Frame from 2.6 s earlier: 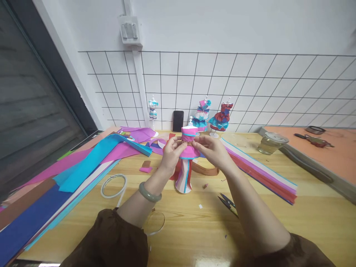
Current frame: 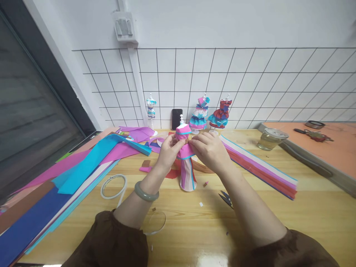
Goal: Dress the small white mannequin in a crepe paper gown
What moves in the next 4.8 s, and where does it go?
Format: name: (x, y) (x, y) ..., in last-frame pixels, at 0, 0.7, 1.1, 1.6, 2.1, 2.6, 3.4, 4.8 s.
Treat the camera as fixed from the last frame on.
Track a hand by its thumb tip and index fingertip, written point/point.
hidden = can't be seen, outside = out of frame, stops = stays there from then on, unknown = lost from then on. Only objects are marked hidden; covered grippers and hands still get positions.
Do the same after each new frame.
black thread snips: (227, 199) (227, 199) (227, 199) (227, 199) (227, 199) (227, 199) hidden (221, 184)
right hand: (192, 143)/(190, 146) (191, 144)/(188, 142) (191, 145)/(186, 142) (190, 145)/(186, 143) (190, 146)/(187, 145) (189, 146)/(186, 143) (187, 155)/(191, 164) (224, 188)/(226, 199)

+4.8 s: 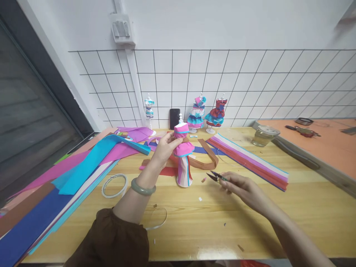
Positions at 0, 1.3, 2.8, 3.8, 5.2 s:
small mannequin in pink crepe paper gown: (184, 151) (187, 152) (187, 153) (188, 153) (197, 157)
black thread snips: (217, 177) (196, 152) (197, 152) (210, 158) hidden
left hand: (184, 138)/(184, 134) (190, 142)/(189, 136) (190, 142)/(190, 136) (192, 147)/(192, 137) (203, 156)/(204, 150)
right hand: (220, 182)/(224, 192) (197, 156)/(193, 160) (197, 156)/(195, 160) (213, 160)/(210, 165) (208, 166)/(208, 159)

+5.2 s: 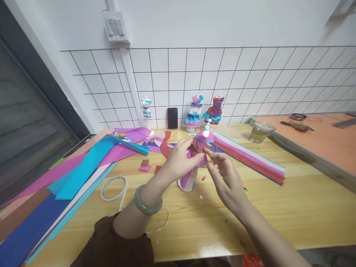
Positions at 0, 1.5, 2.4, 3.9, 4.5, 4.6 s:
small mannequin in pink crepe paper gown: (197, 156) (204, 162) (206, 163) (204, 162) (196, 148) (193, 149)
left hand: (203, 154)/(204, 148) (208, 154)/(200, 147) (202, 150)/(201, 151) (194, 146)/(193, 140) (157, 119)/(157, 118) (158, 119)/(156, 116)
right hand: (209, 164)/(208, 157) (213, 152)/(212, 143) (214, 150)/(211, 145) (206, 154)/(202, 149) (199, 142)/(197, 137) (195, 143)/(194, 138)

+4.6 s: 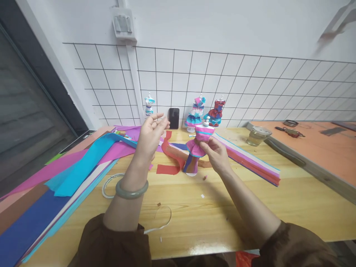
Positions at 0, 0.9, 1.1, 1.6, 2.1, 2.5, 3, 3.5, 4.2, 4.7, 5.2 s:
small mannequin in pink crepe paper gown: (197, 148) (213, 137) (187, 132) (160, 138) (155, 137) stops
small stack of pink, brown and blue paper pieces: (150, 166) (150, 166) (150, 166) (150, 166) (138, 152) (148, 158) (168, 178) (179, 175) (181, 174) (177, 176) (178, 177)
right hand: (200, 142)/(198, 138) (217, 136)/(215, 130) (193, 131)/(193, 125) (163, 133)/(163, 128) (158, 134)/(157, 129) (165, 137)/(168, 128) (177, 168)/(178, 160) (184, 167)/(185, 158) (185, 168)/(185, 160) (186, 177)/(181, 171) (185, 179)/(179, 173)

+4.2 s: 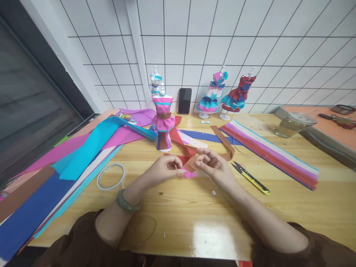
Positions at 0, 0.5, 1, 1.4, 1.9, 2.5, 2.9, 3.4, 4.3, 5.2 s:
small stack of pink, brown and blue paper pieces: (190, 168) (186, 170) (186, 172) (186, 167) (179, 160) (178, 161) (179, 166) (182, 185) (187, 177) (183, 174)
left hand: (188, 172)/(181, 171) (182, 170)/(186, 158) (186, 167)/(187, 171) (184, 165)/(187, 172) (175, 152)/(175, 157) (172, 151)/(171, 154) (176, 153)/(174, 157) (184, 170)/(181, 174) (183, 158)/(186, 164) (186, 169)/(184, 169)
right hand: (196, 162)/(196, 152) (196, 172)/(191, 167) (195, 174)/(188, 169) (194, 174)/(187, 169) (191, 179)/(184, 174) (190, 175)/(186, 174) (195, 162)/(192, 166) (191, 174)/(184, 170) (186, 175)/(186, 164) (193, 165)/(192, 156)

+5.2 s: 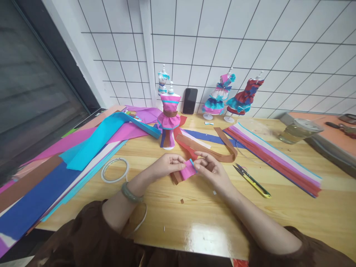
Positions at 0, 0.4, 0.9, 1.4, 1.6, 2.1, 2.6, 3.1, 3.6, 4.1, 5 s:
small stack of pink, brown and blue paper pieces: (186, 171) (186, 171) (186, 173) (185, 171) (184, 172) (183, 177) (184, 175) (184, 176) (185, 175) (189, 171) (193, 168)
left hand: (189, 167)/(186, 167) (189, 167)/(186, 167) (190, 169)/(188, 170) (190, 167)/(187, 168) (190, 167)/(187, 168) (191, 169)/(187, 170) (187, 161)/(180, 169) (190, 168)/(189, 174) (191, 177)/(189, 181) (191, 189)/(191, 182) (190, 191)/(191, 186)
right hand: (196, 164)/(195, 155) (195, 165)/(195, 156) (192, 168)/(192, 159) (189, 174)/(191, 159) (191, 170)/(191, 157) (192, 170)/(190, 160) (193, 168)/(192, 158) (195, 165)/(193, 157) (195, 163)/(195, 155) (199, 159)/(200, 152) (204, 155)/(205, 149)

